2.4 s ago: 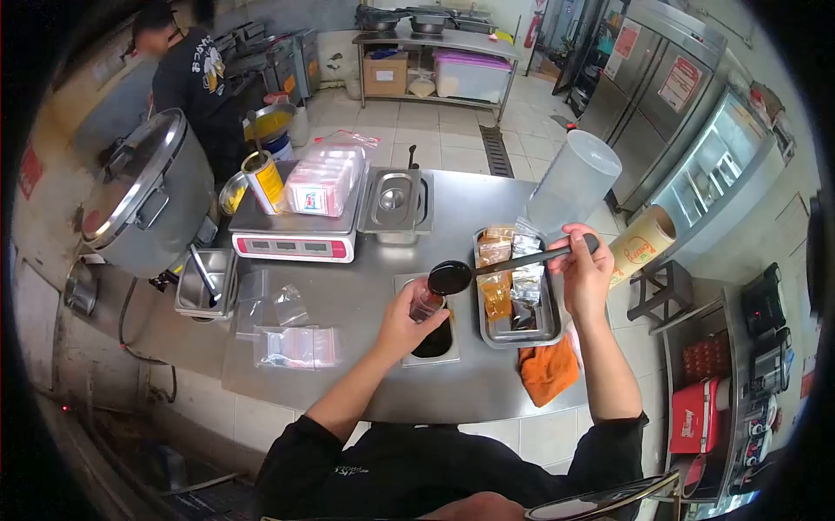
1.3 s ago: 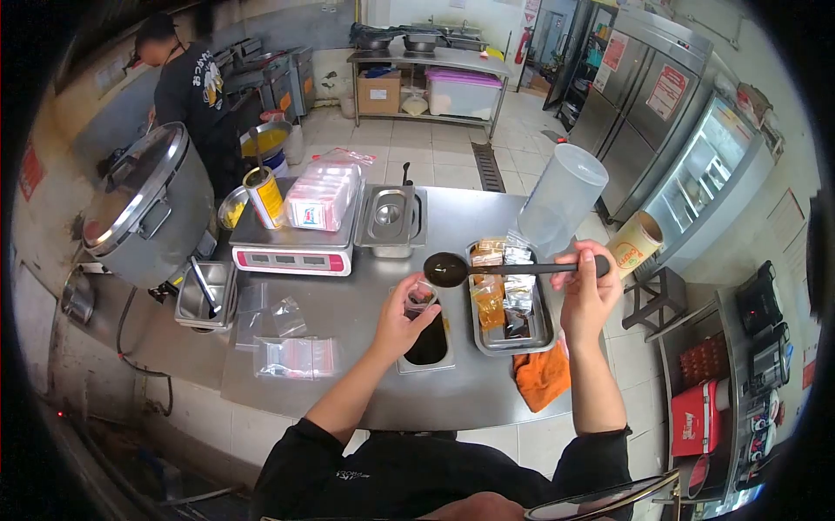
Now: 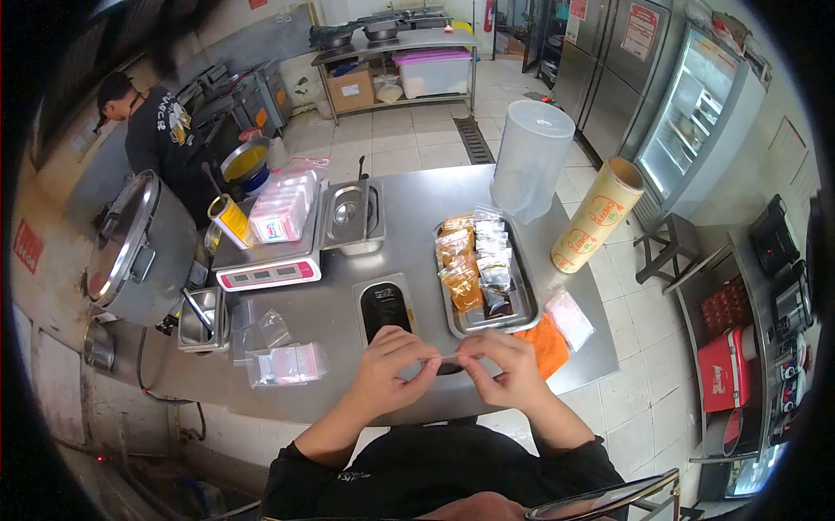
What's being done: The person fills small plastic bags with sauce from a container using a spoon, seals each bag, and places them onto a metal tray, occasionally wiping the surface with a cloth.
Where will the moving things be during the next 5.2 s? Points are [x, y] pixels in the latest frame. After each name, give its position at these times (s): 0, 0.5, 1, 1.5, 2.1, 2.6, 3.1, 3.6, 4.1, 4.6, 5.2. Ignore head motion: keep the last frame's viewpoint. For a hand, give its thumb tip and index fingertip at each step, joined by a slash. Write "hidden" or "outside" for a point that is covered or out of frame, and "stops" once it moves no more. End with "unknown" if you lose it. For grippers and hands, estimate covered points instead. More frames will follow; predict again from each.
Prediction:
black ladle: [388, 313] [388, 313] [388, 313] [388, 313] [388, 313] [388, 313] [388, 313] [388, 313] [388, 313] [388, 313] [364, 321]
orange cloth: [545, 348] [545, 348] [522, 357] [528, 366] [530, 355] stops
small clear zip bag: [447, 365] [484, 378] [486, 378] [538, 342] [507, 289] [498, 295] stops
small clear zip bag: hidden hidden hidden hidden hidden [296, 362] [311, 343] [299, 360] [297, 369] [297, 383] [354, 294]
left hand: [431, 360]/[431, 357] [482, 378]/[482, 374] [490, 372]/[490, 370] [530, 329]/[530, 325] [511, 254]/[507, 243] [304, 358]/[301, 358] [313, 360]/[307, 354] [314, 381]/[309, 367] [297, 378]/[292, 380] [308, 389]/[295, 365] [349, 281]/[369, 285]
right hand: [469, 357]/[467, 352] [504, 374]/[502, 370] [549, 358]/[549, 353] [571, 331]/[569, 327] [531, 279]/[521, 271] [502, 307]/[496, 299] [320, 366]/[317, 351] [307, 378]/[311, 375] [305, 384]/[311, 385] [308, 387]/[314, 386] [405, 348]/[384, 335]

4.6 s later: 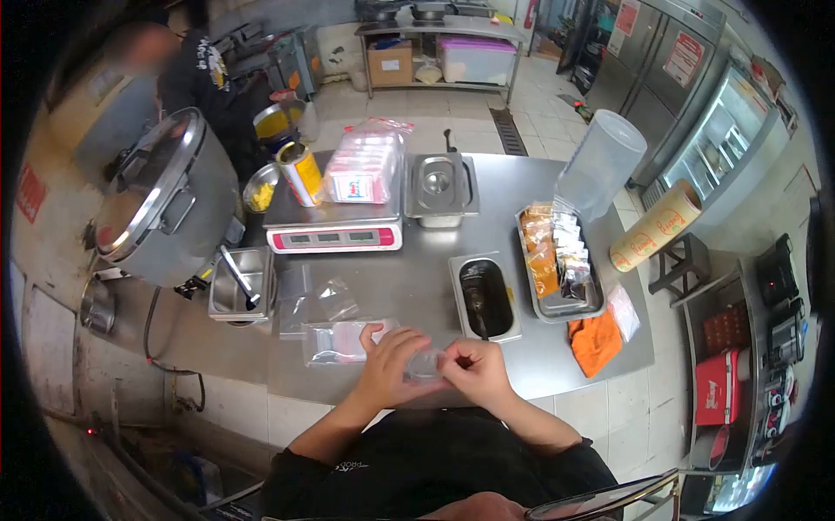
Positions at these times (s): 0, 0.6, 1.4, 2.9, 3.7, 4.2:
black ladle: [479, 317] [506, 308] [526, 315] [561, 247] [589, 223] [616, 244]
small clear zip bag: [423, 363] [452, 268] [452, 268] [491, 285] [491, 270] [497, 263]
left hand: [435, 369]/[433, 342] [450, 254]/[465, 260] [451, 245]/[467, 253] [504, 298]/[493, 265] [508, 275]/[495, 244] [516, 269]/[505, 242]
right hand: [434, 367]/[440, 365] [527, 324]/[515, 310] [566, 302]/[566, 296] [608, 234]/[606, 227] [638, 200]/[636, 189] [658, 242]/[660, 230]

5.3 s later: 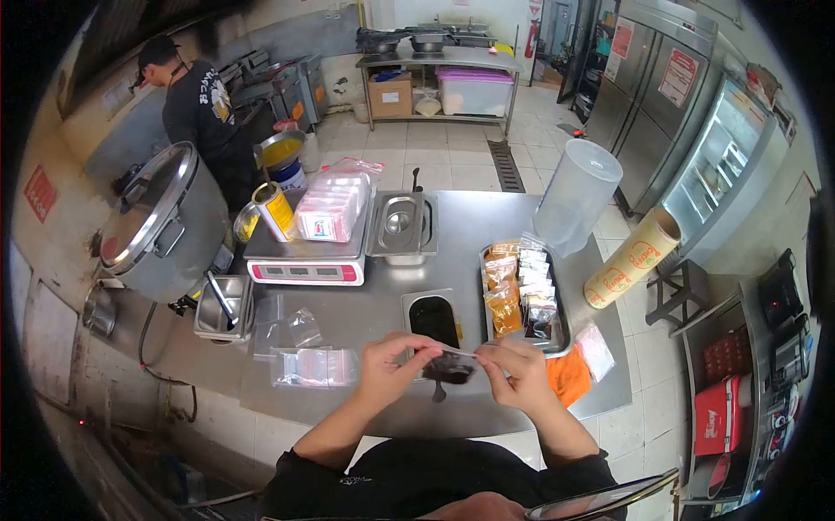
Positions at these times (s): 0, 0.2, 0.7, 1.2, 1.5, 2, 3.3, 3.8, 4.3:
small clear zip bag: [450, 366] [464, 363] [501, 369] [515, 359] [542, 333] hidden [544, 337] stops
small clear zip bag: hidden hidden hidden hidden hidden [326, 366] [427, 376] [417, 354] [399, 359]
left hand: [433, 353]/[433, 347] [455, 359]/[453, 354] [500, 368]/[499, 364] [506, 365]/[503, 362] [346, 371]/[336, 362] [327, 361]/[323, 362] [417, 382]/[412, 384] [411, 371]/[414, 364] [407, 373]/[410, 373]
right hand: [483, 360]/[481, 355] [487, 365]/[488, 361] [514, 374]/[515, 369] [532, 356]/[526, 348] [553, 324]/[546, 313] [493, 336]/[489, 322] [439, 375]/[448, 379] [423, 378]/[427, 368] [413, 382]/[422, 374]

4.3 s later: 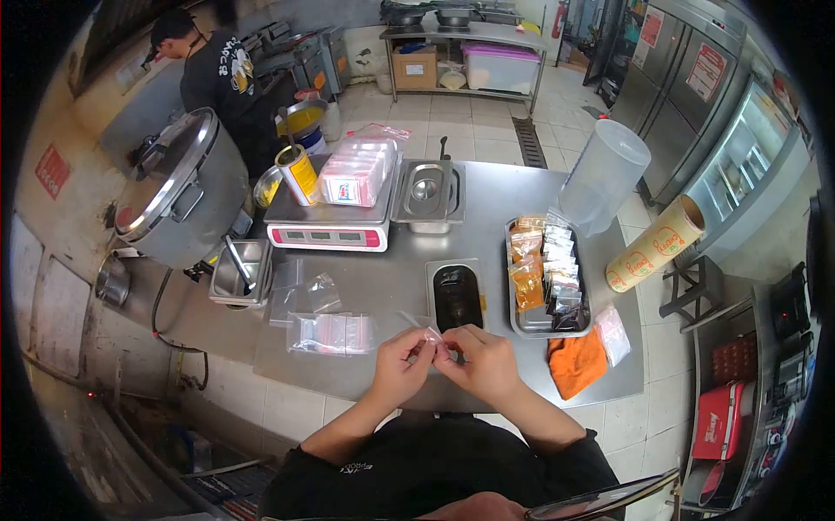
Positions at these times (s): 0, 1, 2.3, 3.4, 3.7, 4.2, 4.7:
small clear zip bag: [423, 327] [439, 341] [291, 269] stops
small clear zip bag: hidden hidden [349, 323] [445, 330] [440, 330] [433, 352] [416, 286]
left hand: [432, 342]/[435, 342] [435, 348]/[437, 347] [355, 315]/[355, 309] [444, 350]/[440, 347] [431, 346]/[423, 349] [444, 358]/[438, 334] [419, 275]/[427, 271]
right hand: [439, 351]/[448, 343] [445, 342]/[459, 336] [474, 338]/[475, 320] [448, 358]/[456, 356] [453, 337]/[460, 345] [447, 351]/[456, 352] [479, 339]/[467, 322]

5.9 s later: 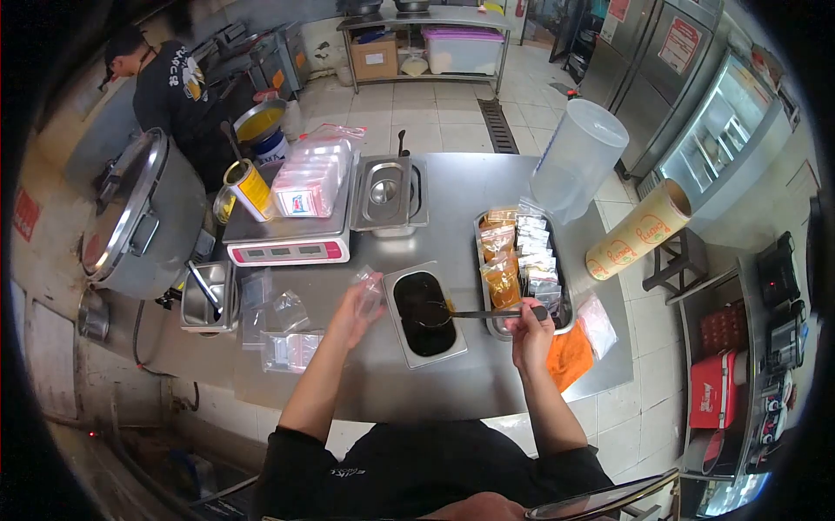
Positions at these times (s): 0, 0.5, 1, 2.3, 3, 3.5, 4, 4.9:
black ladle: [480, 314] [495, 311] [504, 280] [495, 277] [443, 331] [433, 342] stops
small clear zip bag: [368, 293] [390, 329] [418, 314] [412, 303] [373, 314] [454, 361] [509, 392] [551, 308]
left hand: [363, 284]/[379, 276] [406, 344]/[398, 306] [435, 328]/[423, 299] [435, 311]/[423, 288] [393, 325]/[377, 288] [437, 347]/[438, 342] [501, 381]/[504, 377] [482, 327]/[482, 309]
right hand: [528, 306]/[525, 300] [543, 302]/[541, 296] [560, 260]/[555, 252] [560, 256]/[561, 239] [465, 352]/[470, 340] [487, 355]/[489, 351] [524, 383]/[524, 378] [550, 302]/[546, 296]

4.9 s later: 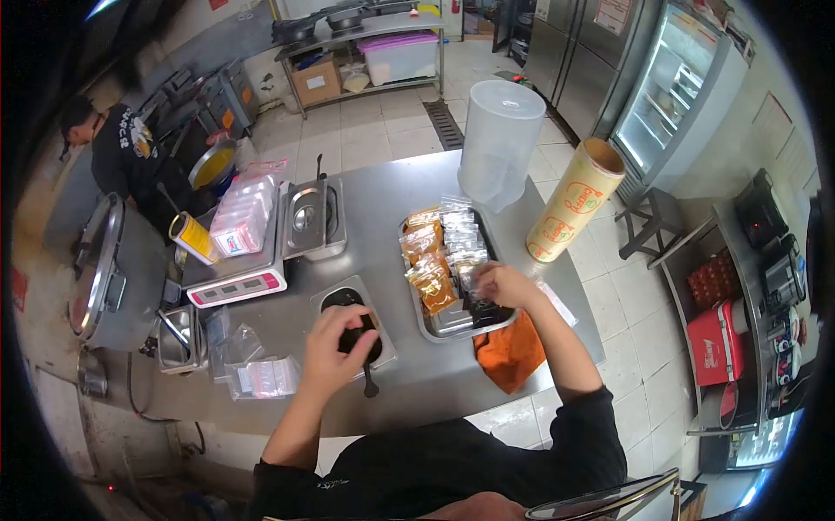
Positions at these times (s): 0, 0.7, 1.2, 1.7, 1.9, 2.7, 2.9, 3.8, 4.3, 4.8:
small clear zip bag: hidden hidden [271, 375] [275, 370] [277, 373] [318, 377] [319, 361] [332, 360] [325, 371] [323, 351]
left hand: [374, 335]/[368, 318] [287, 379]/[279, 375] [280, 373]/[276, 368] [285, 368]/[278, 361] [283, 369]/[279, 364] [310, 382]/[295, 376] [344, 395]/[331, 378] [336, 385]/[330, 390] [321, 377]/[318, 363] [314, 361]/[317, 354]
right hand: [482, 296]/[477, 291] [479, 294]/[469, 272] [368, 343]/[362, 334] [343, 383]/[335, 376] [352, 388]/[345, 381] [330, 394]/[329, 389] [336, 393]/[338, 389] [349, 379]/[356, 381] [324, 375]/[327, 369] [318, 365]/[318, 355]

